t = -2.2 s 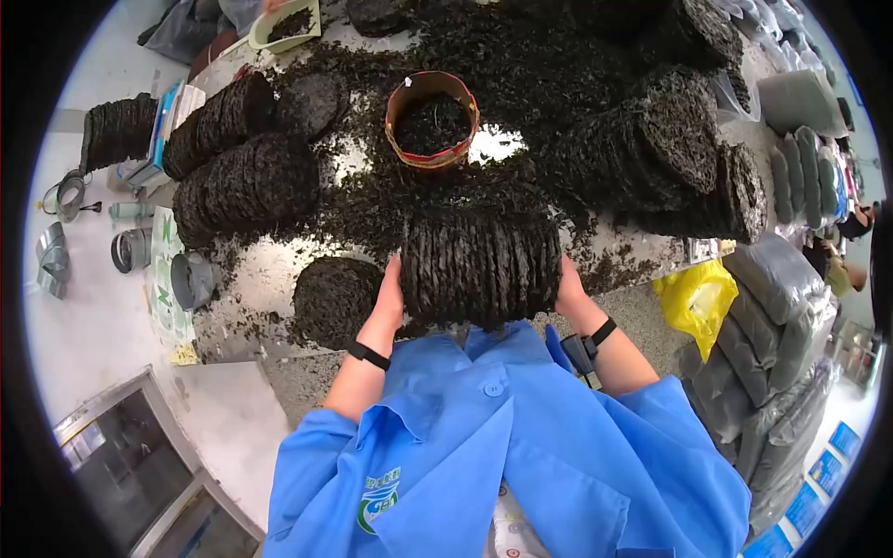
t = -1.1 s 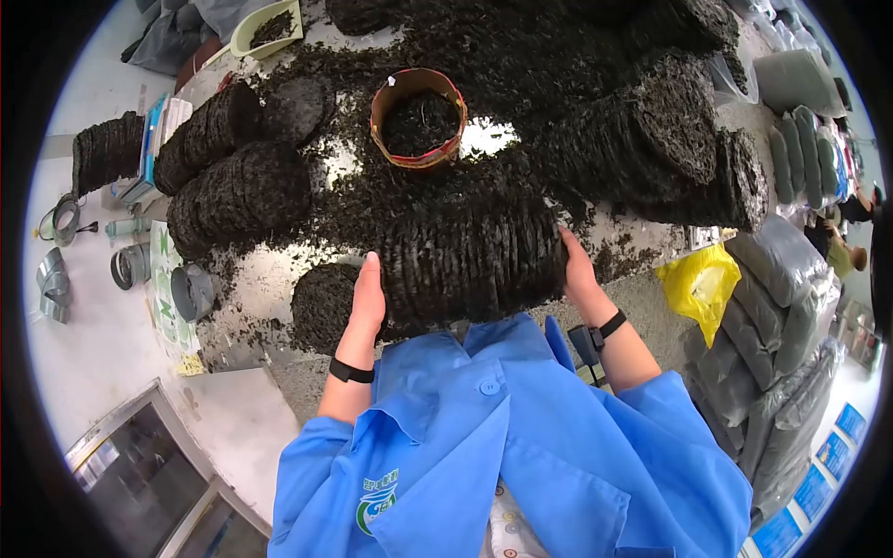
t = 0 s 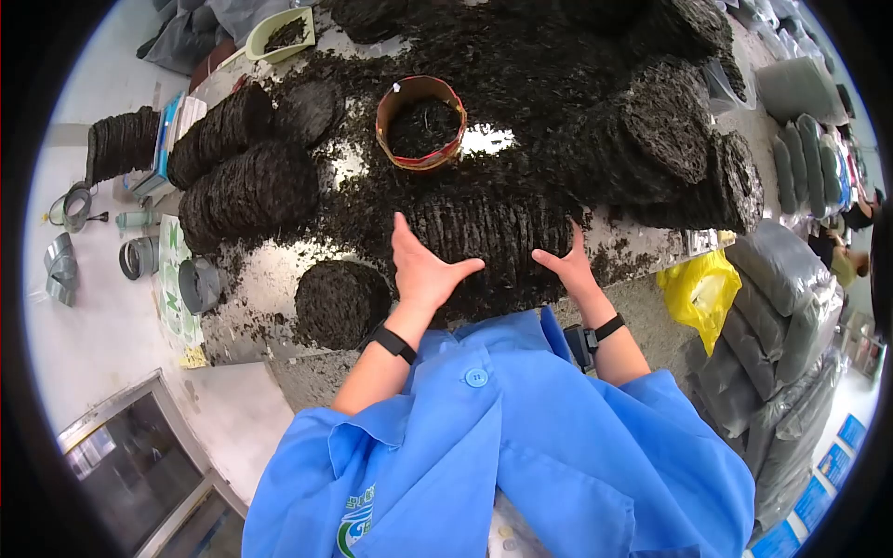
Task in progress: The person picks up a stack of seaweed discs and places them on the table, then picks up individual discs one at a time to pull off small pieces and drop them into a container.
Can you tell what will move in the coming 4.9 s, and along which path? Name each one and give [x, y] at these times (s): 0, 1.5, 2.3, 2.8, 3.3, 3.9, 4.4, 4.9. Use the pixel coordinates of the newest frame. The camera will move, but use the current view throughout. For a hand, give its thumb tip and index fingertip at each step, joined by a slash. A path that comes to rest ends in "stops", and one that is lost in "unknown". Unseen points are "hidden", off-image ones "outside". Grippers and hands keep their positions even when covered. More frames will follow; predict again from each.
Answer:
tall stack of seaweed discs: [488, 240] [622, 273] [619, 244] [623, 233] stops
round red container: [421, 124] [421, 124] [421, 124] [421, 124] [421, 124] [421, 124] [415, 131] [385, 157]
left hand: [474, 264]/[394, 216] [571, 231]/[574, 238] [571, 262]/[565, 262] [422, 116]/[419, 112] [351, 308]/[328, 286] [322, 334]/[303, 322] [333, 313]/[287, 300] [296, 306]/[302, 304]
right hand: [536, 252]/[568, 220] [621, 325]/[664, 287] [605, 303]/[635, 256] [615, 292]/[649, 241] [490, 143]/[488, 145] [552, 75]/[553, 80] [392, 129]/[386, 87] [351, 230]/[326, 200]

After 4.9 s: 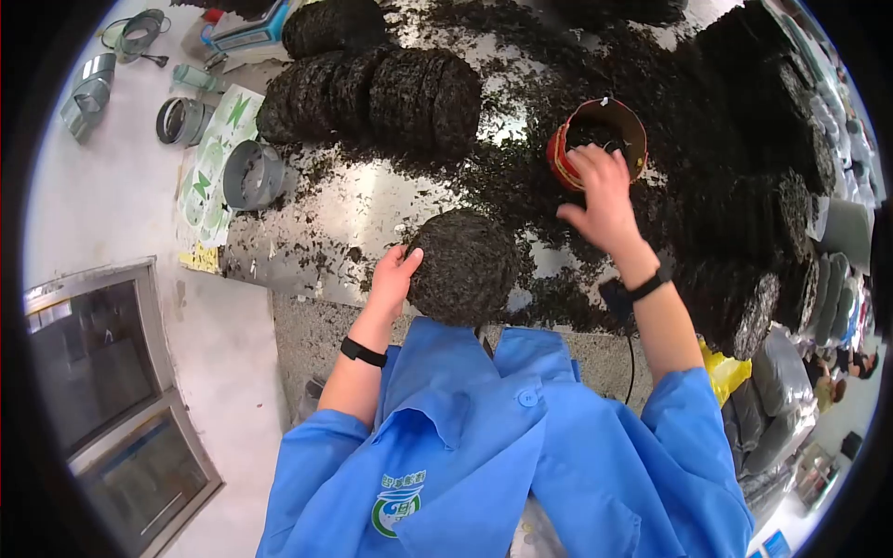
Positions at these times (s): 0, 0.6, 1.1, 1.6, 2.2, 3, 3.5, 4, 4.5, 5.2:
dark seaweed disc: [462, 266] [543, 237] [609, 241] [661, 225] [676, 202] [674, 193] [666, 218] [647, 266] [613, 250] [613, 250]
dark seaweed disc: hidden [464, 264] [464, 264] [464, 264] [464, 264] [464, 264] [464, 264] [464, 264] [489, 261] [538, 254]
left hand: [420, 251]/[422, 250] [526, 302]/[528, 288] [589, 302]/[597, 295] [630, 265]/[654, 262] [657, 205]/[663, 197] [624, 130]/[619, 136] [620, 152]/[617, 160] [459, 224]/[438, 189] [479, 253]/[460, 222] [570, 256]/[568, 255]
right hand: [570, 200]/[572, 157] [564, 269]/[554, 258] [616, 277]/[591, 269] [674, 259]/[654, 233] [689, 229]/[675, 203] [686, 228]/[673, 205] [672, 261]/[663, 241] [645, 303]/[660, 284] [532, 271]/[576, 242] [569, 282]/[569, 265]

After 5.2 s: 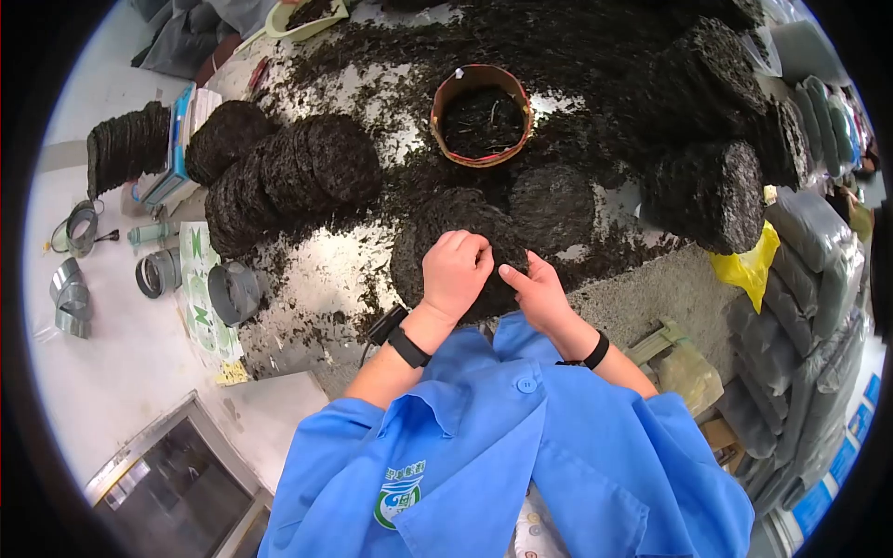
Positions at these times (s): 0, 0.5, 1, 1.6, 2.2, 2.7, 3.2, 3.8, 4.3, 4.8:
dark seaweed disc: [472, 251] [558, 225] [553, 202] [553, 202] hidden hidden hidden hidden hidden hidden
dark seaweed disc: hidden [452, 264] [458, 269] [453, 273] [548, 207] [556, 200] hidden hidden hidden hidden
dark seaweed disc: hidden hidden hidden hidden [455, 271] [487, 266] [544, 207] [544, 207] hidden hidden
dark seaweed disc: hidden hidden hidden hidden hidden hidden [464, 271] [473, 270] [543, 207] [543, 207]
dark seaweed disc: hidden hidden hidden hidden hidden hidden hidden hidden [467, 277] [448, 281]
left hand: [486, 247]/[483, 248] [439, 137]/[433, 119] [434, 267]/[409, 250] [431, 272]/[394, 260] [431, 270]/[398, 254] [442, 254]/[440, 244] [432, 274]/[406, 258] [428, 262]/[431, 251] [444, 282]/[411, 263] [398, 278]/[393, 271]
right hand: [501, 270]/[498, 251] [580, 261]/[587, 236] [486, 292]/[497, 259] [554, 222]/[566, 197] [547, 276]/[545, 244] [529, 272]/[530, 252] [510, 313]/[518, 273] [517, 284]/[512, 263] [498, 309]/[516, 273] [483, 290]/[504, 255]

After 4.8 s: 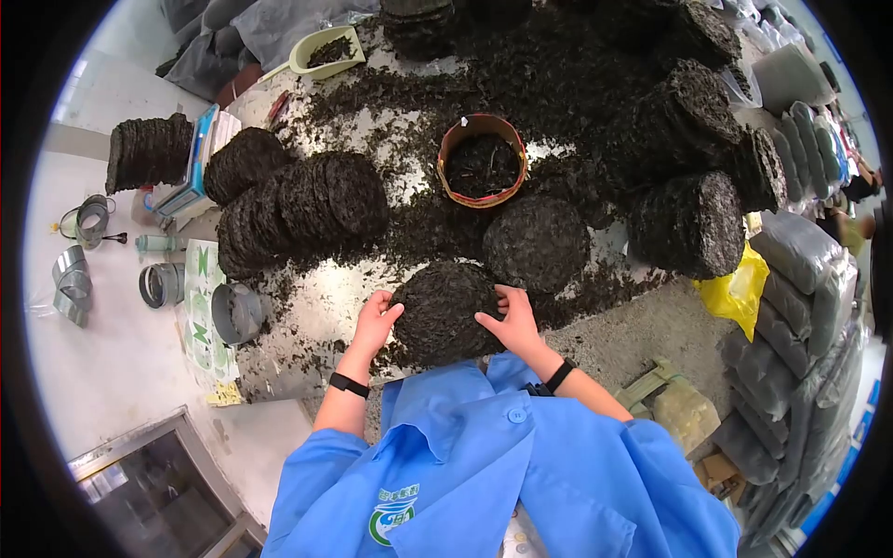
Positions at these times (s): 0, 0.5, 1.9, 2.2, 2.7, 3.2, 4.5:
dark seaweed disc: [446, 312] [450, 300] [540, 262] [544, 230] [550, 225] stops
dark seaweed disc: hidden hidden hidden [465, 296] [465, 293] [457, 291] [509, 281]
left hand: [400, 308]/[395, 301] [398, 297]/[394, 285] [467, 289]/[471, 283] [433, 302]/[405, 299] [429, 303]/[410, 294] [413, 287]/[399, 271] [517, 251]/[518, 247]
right hand: [479, 319]/[500, 289] [485, 305]/[499, 275] [585, 293]/[586, 271] [564, 286]/[555, 255] [508, 322]/[515, 295] [491, 294]/[491, 273] [546, 289]/[543, 255]

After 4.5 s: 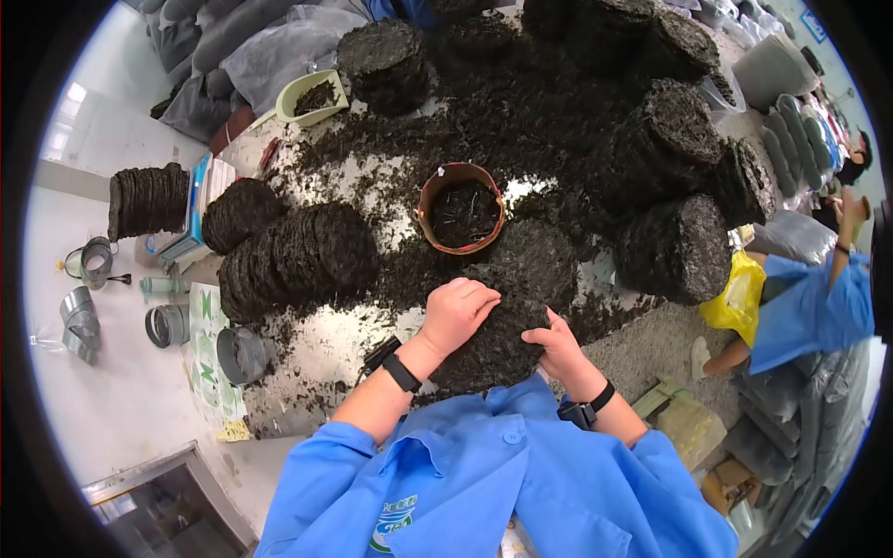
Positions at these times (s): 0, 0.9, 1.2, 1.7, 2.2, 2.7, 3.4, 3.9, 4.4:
dark seaweed disc: [488, 329] [515, 288] [516, 290] [508, 278] [508, 278] [508, 278] hidden hidden hidden
dark seaweed disc: hidden [460, 362] [460, 362] [455, 347] [433, 350] [453, 341] [474, 333] [514, 299] [523, 290]
left hand: [494, 301]/[495, 297] [464, 258]/[474, 264] [463, 295]/[462, 281] [430, 353]/[409, 338] [397, 346]/[390, 338] [419, 327]/[419, 310] [474, 326]/[472, 323] [438, 221]/[434, 215] [415, 322]/[401, 314]
right hand: [526, 334]/[523, 300] [541, 336]/[513, 316] [547, 309]/[558, 286] [490, 366]/[504, 344] [469, 359]/[473, 340] [506, 352]/[527, 313] [515, 345]/[512, 312] [550, 319]/[545, 298] [565, 296]/[565, 280]

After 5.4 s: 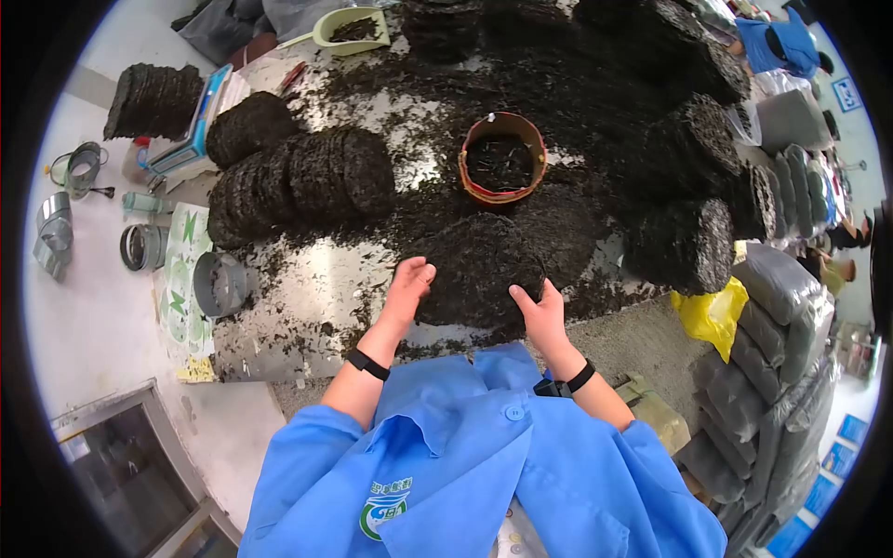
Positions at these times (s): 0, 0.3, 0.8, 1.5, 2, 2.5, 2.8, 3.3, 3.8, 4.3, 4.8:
dark seaweed disc: [479, 272] [527, 266] [549, 237] [549, 237] [549, 237] [549, 237] [549, 237] hidden hidden hidden hidden
dark seaweed disc: hidden [440, 285] [441, 281] [438, 289] [459, 274] [509, 264] [531, 261] [520, 259] [548, 257] [566, 250] [556, 242]
dark seaweed disc: hidden hidden hidden hidden [396, 277] [396, 277] [396, 277] [396, 277] [396, 277] [402, 278] [420, 288]
left hand: [430, 266]/[423, 259] [450, 264]/[456, 260] [427, 295]/[397, 273] [397, 293]/[388, 277] [489, 282]/[487, 274] [512, 148]/[510, 151] [454, 184]/[451, 187] [438, 229]/[458, 228] [419, 249]/[425, 239] [399, 289]/[357, 270] [376, 289]/[368, 281]
right hand: [514, 287]/[517, 276] [560, 279]/[558, 265] [464, 325]/[477, 304] [467, 292]/[469, 274] [484, 305]/[485, 281] [537, 290]/[537, 268] [565, 292]/[566, 272] [559, 303]/[544, 282] [578, 278]/[580, 270] [601, 264]/[603, 247] [459, 316]/[465, 289]

